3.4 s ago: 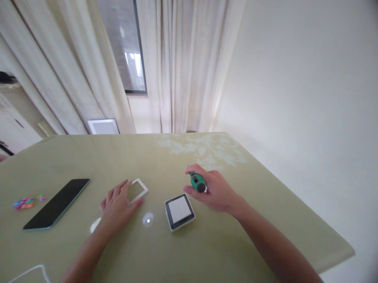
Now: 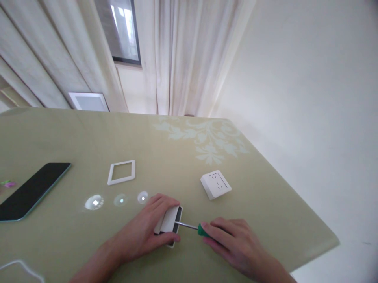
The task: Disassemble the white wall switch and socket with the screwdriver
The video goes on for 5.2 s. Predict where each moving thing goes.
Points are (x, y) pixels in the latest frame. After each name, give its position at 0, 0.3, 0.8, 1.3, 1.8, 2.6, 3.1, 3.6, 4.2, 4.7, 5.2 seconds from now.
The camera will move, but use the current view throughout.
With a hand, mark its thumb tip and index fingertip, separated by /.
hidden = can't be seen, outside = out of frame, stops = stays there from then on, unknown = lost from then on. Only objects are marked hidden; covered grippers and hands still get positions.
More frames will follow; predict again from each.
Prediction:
green-handled screwdriver: (201, 230) (210, 216) (199, 222) (199, 213) (200, 214) (194, 183) (188, 196) (188, 196) (191, 190) (188, 169) (173, 166)
white rocker button: (169, 219) (154, 203) (137, 202) (122, 200) (122, 200) hidden hidden (129, 196) (107, 199) stops
white rocker button: (159, 226) (158, 221) (159, 217) (160, 217) (160, 217) (134, 194) (140, 191) (140, 194) (120, 194) (120, 190) (120, 190)
dark gray switch module: (171, 224) (166, 223) (166, 221) (169, 219) (169, 219) (165, 217) (165, 217) (165, 217) (165, 217) (153, 200) (155, 201)
white switch back box: (171, 230) (167, 228) (166, 225) (169, 224) (170, 223) (165, 221) (165, 221) (165, 221) (165, 221) (155, 204) (157, 204)
left hand: (176, 234)/(180, 206) (162, 214)/(160, 188) (154, 220)/(157, 188) (173, 230)/(172, 202) (173, 229)/(173, 201) (147, 185)/(144, 177) (140, 196)/(142, 184) (134, 201)/(142, 184) (131, 200)/(130, 190) (158, 211)/(160, 185) (157, 210)/(159, 186)
right hand: (211, 237)/(203, 226) (215, 224)/(208, 215) (204, 228)/(200, 220) (199, 218)/(196, 213) (202, 218)/(200, 212) (196, 186)/(194, 183) (191, 199)/(189, 195) (191, 199)/(189, 195) (197, 191)/(198, 187) (176, 161)/(183, 163) (160, 164)/(166, 165)

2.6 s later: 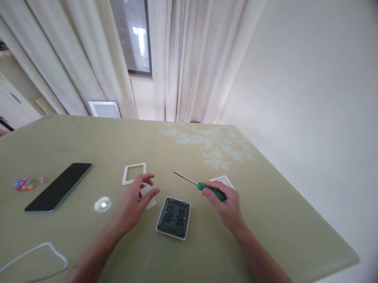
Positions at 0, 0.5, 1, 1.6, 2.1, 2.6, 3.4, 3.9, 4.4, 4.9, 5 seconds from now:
green-handled screwdriver: (202, 186) (197, 198) (196, 199) (199, 193) (199, 171) (184, 168) (179, 173) (180, 172) (179, 176) (180, 178) (181, 179)
white rocker button: hidden hidden (141, 196) (124, 197) stops
white rocker button: (147, 193) (151, 193) (151, 195) (135, 193) (135, 190) stops
dark gray switch module: (174, 217) (174, 217) (174, 217) (174, 217) (163, 201) (165, 202) (164, 203) (164, 202) (164, 204) stops
white switch back box: (174, 221) (174, 221) (174, 221) (174, 221) (165, 205) (167, 205) stops
left hand: (158, 186)/(155, 179) (151, 197)/(152, 186) (145, 201)/(152, 186) (143, 200)/(141, 191) (167, 212)/(169, 188) (166, 212)/(168, 188) (166, 212)/(168, 188) (166, 212)/(168, 188) (166, 213)/(167, 191) stops
right hand: (204, 189)/(202, 186) (199, 201)/(197, 198) (199, 201)/(197, 198) (205, 194)/(206, 190) (188, 164)/(194, 166) (173, 166)/(178, 167) (168, 173)/(173, 173) (169, 172)/(173, 173) (165, 177)/(176, 177) (170, 182)/(169, 178) (168, 179)/(177, 179)

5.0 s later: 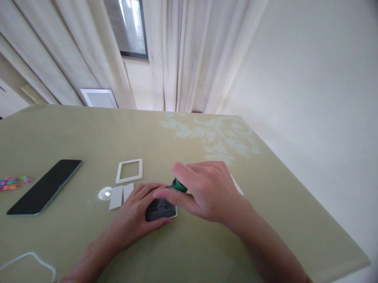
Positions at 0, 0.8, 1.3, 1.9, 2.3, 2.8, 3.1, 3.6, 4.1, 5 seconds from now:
green-handled screwdriver: (178, 186) (178, 180) (173, 190) (180, 174) (182, 166) (173, 184) (171, 179) (168, 182) (173, 188) (182, 198)
dark gray switch module: (162, 207) (163, 206) (161, 209) (163, 207) (164, 208) (161, 209) (163, 211) (164, 210) (164, 210) (168, 222)
white switch back box: (164, 209) (164, 210) (163, 212) (166, 210) (166, 211) (165, 214) (166, 213) (166, 213) (165, 213) (169, 226)
left hand: (165, 214)/(167, 191) (164, 216)/(168, 189) (163, 217)/(169, 189) (164, 218)/(169, 190) (164, 218)/(169, 191) (164, 218)/(170, 192) (165, 219)/(169, 192) (165, 219)/(168, 194) (166, 219)/(169, 192) (170, 194)/(170, 201)
right hand: (162, 187)/(174, 184) (168, 181)/(174, 178) (165, 194)/(166, 189) (168, 180)/(171, 176) (169, 184)/(155, 170) (172, 189)/(147, 169) (165, 186)/(151, 164) (163, 190)/(149, 171) (175, 183)/(151, 176) (165, 191)/(141, 175)

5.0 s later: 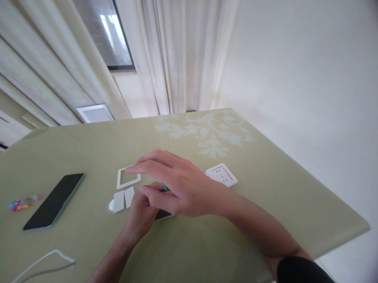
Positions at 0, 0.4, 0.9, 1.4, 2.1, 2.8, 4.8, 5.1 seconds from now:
green-handled screwdriver: (166, 188) (160, 181) (157, 171) (153, 172) (152, 184) (158, 181) (160, 184) (158, 190)
dark gray switch module: (164, 214) (164, 210) (162, 206) (172, 206) (170, 205) (172, 210) stops
white switch back box: (164, 218) (167, 218) (164, 214) (171, 210) (167, 211) (170, 212) (170, 213) hidden
left hand: (166, 190)/(167, 197) (164, 189)/(162, 196) (165, 193)/(163, 186) (169, 217)/(169, 194) (171, 217)/(170, 195) (171, 218)/(170, 197) (172, 220)/(171, 199) unknown
right hand: (150, 183)/(126, 173) (148, 179)/(128, 167) (146, 179)/(142, 158) (137, 187)/(135, 163) (145, 192)/(129, 180) (143, 187)/(151, 181) (143, 187)/(156, 186) (144, 195)/(154, 189)

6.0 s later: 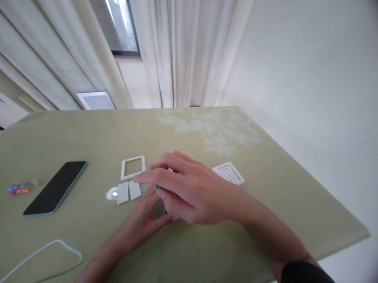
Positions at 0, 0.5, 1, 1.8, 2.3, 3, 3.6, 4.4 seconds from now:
green-handled screwdriver: (158, 186) (155, 184) (166, 184) (154, 184) (178, 161) (192, 139) (160, 177) (167, 206)
dark gray switch module: (177, 201) (172, 212) (175, 214) (175, 211) (180, 207) (149, 186) (141, 188) (140, 186)
white switch back box: hidden (172, 220) (176, 219) (175, 219) (177, 208) stops
left hand: (172, 209)/(176, 193) (166, 198)/(165, 198) (170, 196)/(167, 206) (169, 195)/(166, 193) (177, 218)/(178, 196) (134, 180)/(150, 173) (132, 183)/(142, 169) (131, 180)/(150, 171)
right hand: (160, 190)/(137, 186) (153, 195)/(132, 174) (152, 193)/(134, 170) (147, 200)/(132, 172) (164, 177)/(162, 139) (181, 142)/(171, 129) (149, 183)/(144, 173) (139, 220)/(130, 204)

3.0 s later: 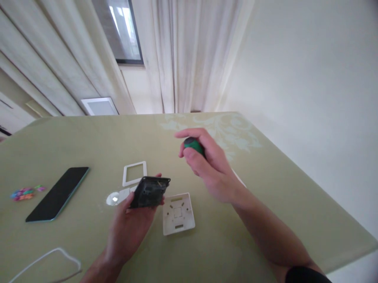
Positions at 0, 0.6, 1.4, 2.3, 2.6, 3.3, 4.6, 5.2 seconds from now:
green-handled screwdriver: (193, 148) (161, 184) (168, 213) (163, 196) (168, 186) (169, 180) (168, 179) (206, 164)
dark gray switch module: (150, 193) (143, 195) (141, 192) (141, 197) (140, 196) (139, 198) (132, 201) (160, 157)
white cable: (59, 249) (59, 249) (59, 249) (59, 249) (59, 249) (59, 249) (59, 249) (47, 225)
left hand: (136, 187)/(152, 179) (134, 189)/(143, 175) (132, 187)/(151, 177) (135, 190)/(143, 176) (132, 188)/(143, 175) (121, 189)/(141, 177) (139, 192)/(139, 185) (134, 151)/(136, 160)
right hand: (183, 151)/(173, 138) (151, 190)/(145, 180) (140, 228)/(131, 211) (148, 202)/(148, 185) (150, 194)/(152, 181) (150, 189)/(149, 183) (142, 189)/(147, 180) (181, 148)/(183, 143)

